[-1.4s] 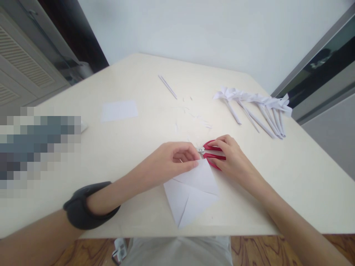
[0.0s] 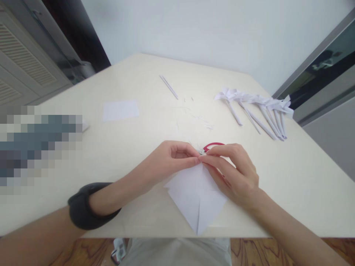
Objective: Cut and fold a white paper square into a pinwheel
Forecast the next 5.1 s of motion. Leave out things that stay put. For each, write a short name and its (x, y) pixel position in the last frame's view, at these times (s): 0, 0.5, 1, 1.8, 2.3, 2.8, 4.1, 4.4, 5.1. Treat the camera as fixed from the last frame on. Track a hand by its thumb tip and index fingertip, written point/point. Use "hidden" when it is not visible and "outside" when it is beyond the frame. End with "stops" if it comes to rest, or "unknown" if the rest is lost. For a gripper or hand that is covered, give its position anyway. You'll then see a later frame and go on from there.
white paper square with diagonal slits: (199, 191) (197, 183) (195, 179) (195, 182) (194, 177) (194, 178) (195, 194) (194, 196) (189, 200)
left hand: (203, 158)/(203, 163) (203, 160)/(202, 162) (201, 161)/(203, 164) (202, 160)/(201, 166) (198, 159)/(202, 161) (196, 159)/(198, 164) (204, 163)/(205, 165) (204, 162)/(209, 166) (207, 166)/(209, 168)
right hand: (211, 163)/(202, 160) (211, 159)/(204, 157) (206, 161)/(204, 161) (207, 159)/(206, 162) (207, 160)/(206, 161) (207, 161)/(207, 164) (206, 163)/(207, 163) (206, 164)/(207, 163) (209, 166)/(211, 166)

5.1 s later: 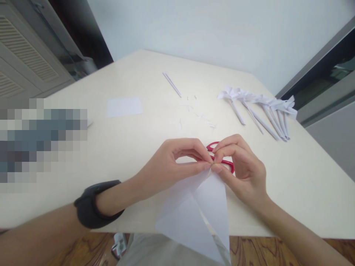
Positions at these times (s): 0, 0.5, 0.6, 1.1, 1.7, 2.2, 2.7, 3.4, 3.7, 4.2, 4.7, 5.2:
white paper square with diagonal slits: (193, 197) (198, 196) (198, 194) (193, 188) (199, 182) (198, 185) (203, 195) (204, 192) (202, 190) (198, 192) (195, 189) (201, 187)
left hand: (211, 164)/(213, 166) (212, 166)/(209, 165) (211, 165)/(208, 165) (208, 162)/(211, 163) (202, 158)/(207, 160) (208, 158)/(206, 161) (209, 160)/(208, 164) (210, 159)/(208, 161) (211, 159)/(210, 161) (209, 158)/(209, 162) (212, 160)/(212, 160) (209, 156)/(209, 159)
right hand: (213, 164)/(215, 164) (212, 163)/(214, 163) (212, 164)/(214, 163) (212, 162)/(213, 162) (209, 160)/(208, 160) (209, 160)/(209, 161) (211, 161)/(211, 163) (212, 161)/(212, 161) (211, 161)/(212, 162) (212, 160)/(211, 163) (213, 158)/(214, 163) (213, 158)/(213, 160)

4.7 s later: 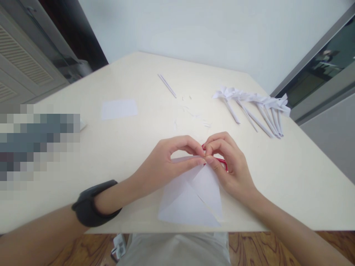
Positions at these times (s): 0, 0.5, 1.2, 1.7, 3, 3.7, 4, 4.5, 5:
white paper square with diagonal slits: (189, 187) (195, 184) (192, 186) (195, 188) (195, 195) (184, 184) (179, 183) (171, 174) (162, 159)
red-handled scissors: (205, 152) (205, 152) (205, 152) (205, 152) (205, 152) (205, 152) (205, 152) (204, 150) (208, 144)
left hand: (204, 158)/(205, 158) (202, 155)/(202, 158) (200, 158)/(201, 159) (200, 157)/(201, 160) (204, 158)/(204, 161) (200, 156)/(201, 159) (195, 150)/(194, 153) (191, 141)/(190, 145) (184, 128)/(183, 133)
right hand: (206, 156)/(207, 161) (206, 156)/(206, 158) (206, 158)/(206, 160) (205, 160)/(205, 161) (207, 158)/(206, 160) (212, 149)/(209, 148) (212, 152)/(208, 148) (209, 157)/(208, 150) (209, 150)/(211, 147)

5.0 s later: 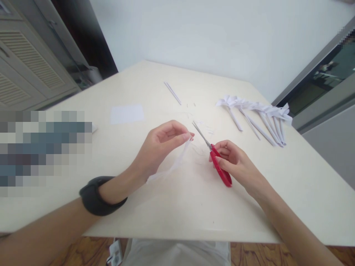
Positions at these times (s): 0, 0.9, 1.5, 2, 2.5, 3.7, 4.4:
white paper square with diagonal slits: (169, 164) (180, 175) (177, 170) (179, 174) stops
left hand: (191, 135)/(189, 139) (202, 151)/(203, 154) (199, 147)/(200, 152) (200, 147)/(200, 151) (198, 147)/(198, 148) stops
right hand: (213, 156)/(215, 153) (208, 169)/(216, 156) (208, 166)/(218, 154) (209, 164)/(219, 157) (208, 165)/(219, 158) (207, 167)/(220, 159) (208, 167)/(216, 163)

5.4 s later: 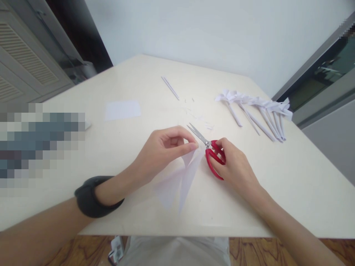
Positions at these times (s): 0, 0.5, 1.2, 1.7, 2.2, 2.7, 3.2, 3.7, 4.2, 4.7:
white paper square with diagonal slits: (179, 174) (181, 176) (183, 188) (183, 186) (185, 182) (186, 181) (191, 185) (193, 193) (200, 187) (202, 185)
left hand: (199, 144)/(196, 148) (201, 149)/(198, 152) (203, 158)/(203, 162) (202, 157)/(202, 160) (202, 159)/(203, 158) (200, 159)/(202, 160) (199, 159)/(200, 159) (200, 162)/(203, 158) (199, 160)/(203, 154) (200, 159)/(203, 152)
right hand: (212, 156)/(215, 152) (210, 159)/(208, 151) (211, 159)/(207, 151) (210, 158)/(207, 151) (210, 159)/(207, 151) (209, 159)/(206, 150) (212, 155)/(206, 151) (199, 169)/(201, 165) (203, 165)/(200, 160) (203, 163)/(199, 160)

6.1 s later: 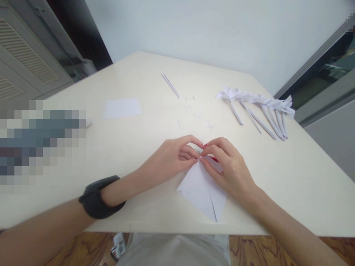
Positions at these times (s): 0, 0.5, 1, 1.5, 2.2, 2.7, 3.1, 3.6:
white paper square with diagonal slits: (205, 183) (201, 186) (198, 183) (197, 174) (198, 164) (200, 162) (197, 160) (196, 158)
left hand: (201, 159)/(205, 151) (200, 160)/(206, 152) (205, 159)/(204, 161) (201, 150)/(199, 154) (199, 152)/(201, 148) (198, 156)/(203, 151) (197, 149)/(192, 152) (197, 148)/(190, 151)
right hand: (206, 159)/(203, 156) (208, 158)/(204, 159) (208, 157)/(206, 158) (200, 164)/(206, 144) (209, 157)/(203, 154) (210, 156)/(205, 154) (211, 153)/(209, 151) (213, 150)/(211, 153)

